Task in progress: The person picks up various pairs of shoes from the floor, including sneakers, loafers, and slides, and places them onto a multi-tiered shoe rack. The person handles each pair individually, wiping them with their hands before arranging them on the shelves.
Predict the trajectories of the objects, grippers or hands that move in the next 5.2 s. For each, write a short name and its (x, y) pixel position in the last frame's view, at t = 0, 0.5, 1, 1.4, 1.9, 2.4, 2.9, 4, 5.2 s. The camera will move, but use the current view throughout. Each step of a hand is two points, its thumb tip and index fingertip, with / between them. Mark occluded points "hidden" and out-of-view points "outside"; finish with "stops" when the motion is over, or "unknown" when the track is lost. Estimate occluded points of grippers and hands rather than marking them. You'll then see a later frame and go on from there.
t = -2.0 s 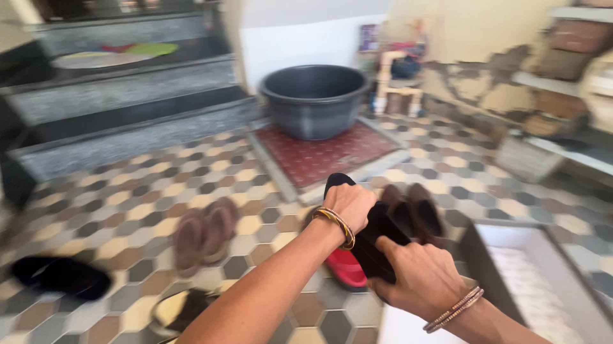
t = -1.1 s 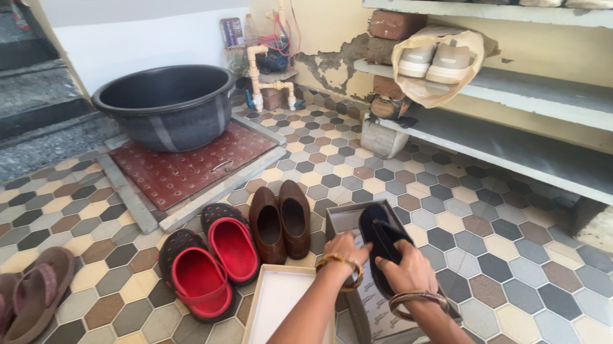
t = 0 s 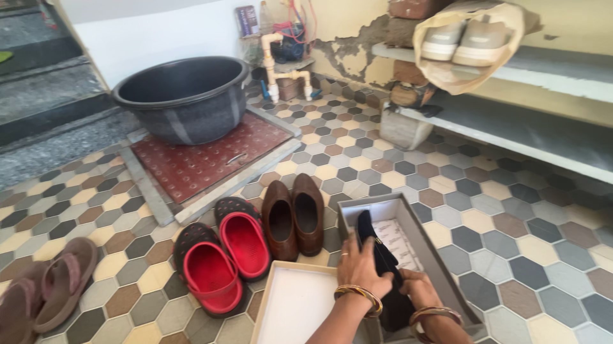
black loafer: (383, 265) (377, 268) hidden hidden hidden hidden hidden hidden (356, 262)
black loafer: outside outside outside outside outside outside outside (291, 214) (395, 258)
left hand: (391, 276)/(368, 237) (387, 298)/(377, 252) (297, 274)/(292, 252) (79, 310)/(81, 293) outside outside outside (284, 253)/(271, 231) (377, 309)/(363, 259)
right hand: (406, 287)/(401, 272) (400, 297)/(402, 287) (312, 256)/(306, 241) (88, 308)/(64, 286) outside outside outside (318, 235)/(328, 190) (400, 277)/(419, 242)

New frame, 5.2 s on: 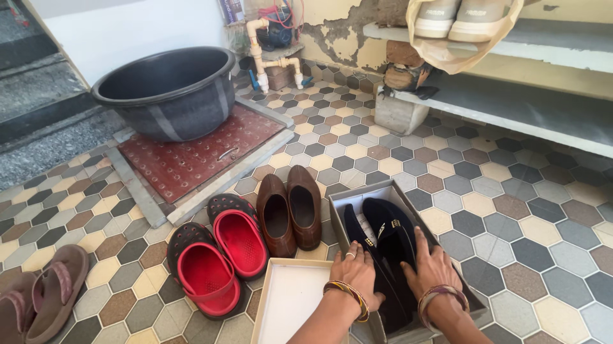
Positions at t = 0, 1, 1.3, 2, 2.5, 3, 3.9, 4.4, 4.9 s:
black loafer: (397, 247) (382, 266) (382, 266) hidden hidden hidden hidden hidden hidden
gray shoebox: (402, 260) (402, 260) (402, 260) (402, 260) (402, 260) (402, 260) (383, 237) (410, 168) (558, 68)
beige shoebox lid: (297, 304) (286, 332) (279, 333) (340, 277) (401, 230) (381, 215) (385, 224) (404, 148) (580, 26)
left hand: (381, 300)/(363, 249) outside/(246, 336) outside/(245, 326) (237, 198)/(265, 249) (381, 255)/(354, 250) (359, 226)/(339, 225) (362, 232)/(353, 233) (357, 172)/(362, 171) (464, 45)/(475, 66)
right hand: (402, 266)/(420, 228) (332, 326)/(325, 314) outside/(326, 318) (396, 222)/(426, 202) (439, 222)/(460, 227) (410, 205)/(424, 211) (421, 211)/(423, 220) (460, 135)/(442, 145) outside

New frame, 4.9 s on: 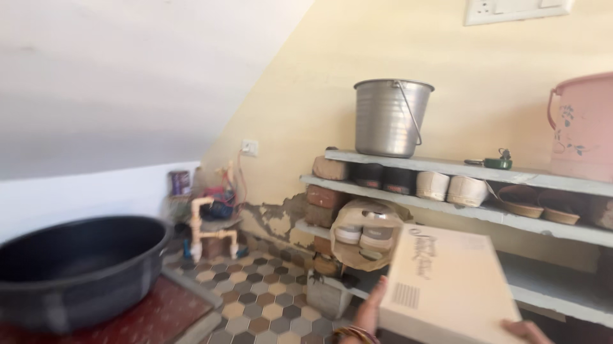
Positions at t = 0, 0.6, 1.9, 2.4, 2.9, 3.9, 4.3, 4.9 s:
gray shoebox: (445, 320) (466, 306) (452, 246) (448, 243) (440, 260) stops
beige shoebox lid: (450, 282) (465, 255) (455, 221) (454, 220) (442, 235) stops
left hand: (383, 274)/(393, 283) (443, 297)/(429, 288) (422, 252)/(403, 254) (408, 288)/(394, 290) outside outside outside outside
right hand: (497, 286)/(481, 288) (552, 298)/(579, 312) (493, 237)/(486, 248) (464, 258)/(480, 261) (338, 327)/(334, 325) outside outside outside

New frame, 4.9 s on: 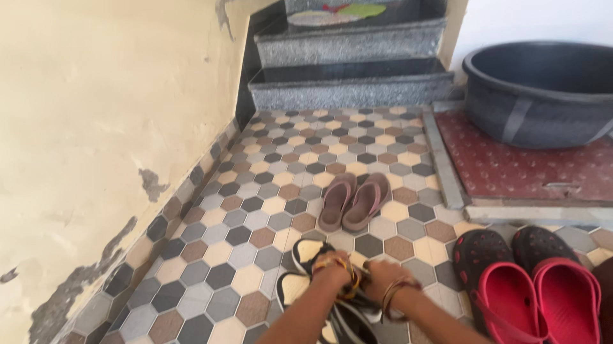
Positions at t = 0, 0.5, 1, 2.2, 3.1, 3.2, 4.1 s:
black and cream high-top sneaker: (335, 272) (386, 279) (562, 301) outside hidden hidden hidden
left hand: (354, 274)/(343, 264) (383, 249)/(369, 240) (560, 250)/(546, 238) unknown
right hand: (362, 283)/(369, 274) (402, 263)/(406, 261) (599, 275)/(592, 268) unknown

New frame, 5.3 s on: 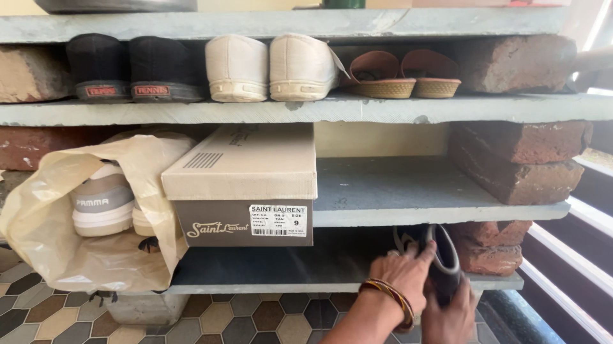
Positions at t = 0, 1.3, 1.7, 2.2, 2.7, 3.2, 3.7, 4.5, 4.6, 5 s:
black and cream high-top sneaker: (433, 260) (420, 259) (420, 259) hidden hidden hidden hidden hidden hidden hidden
left hand: (412, 292)/(428, 240) (364, 323)/(361, 303) outside/(256, 343) outside outside unknown
right hand: (423, 281)/(460, 267) (387, 308)/(423, 306) (288, 322)/(289, 320) outside outside unknown

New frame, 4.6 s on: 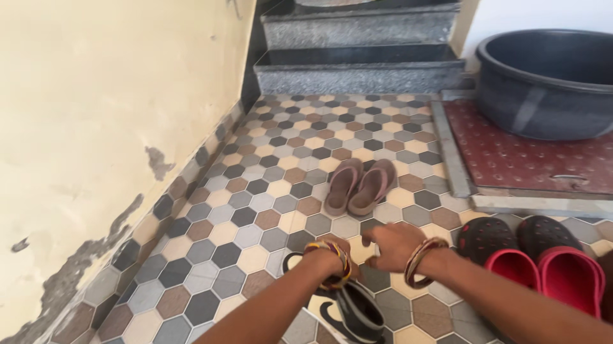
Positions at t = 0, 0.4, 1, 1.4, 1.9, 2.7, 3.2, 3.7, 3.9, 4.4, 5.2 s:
black and cream high-top sneaker: (340, 304) (332, 305) (353, 279) (353, 276) (376, 268) (530, 255) (595, 237) outside outside outside outside
left hand: (358, 280)/(340, 268) (348, 296)/(332, 290) (346, 261)/(346, 245) (343, 263)/(341, 233) (372, 257)/(377, 234) (481, 256)/(514, 237) (541, 222)/(570, 206) outside outside outside outside
right hand: (371, 268)/(370, 244) (356, 303)/(356, 291) (375, 291)/(349, 238) (366, 284)/(356, 268) (391, 252)/(397, 244) (543, 274)/(543, 226) outside outside outside outside outside

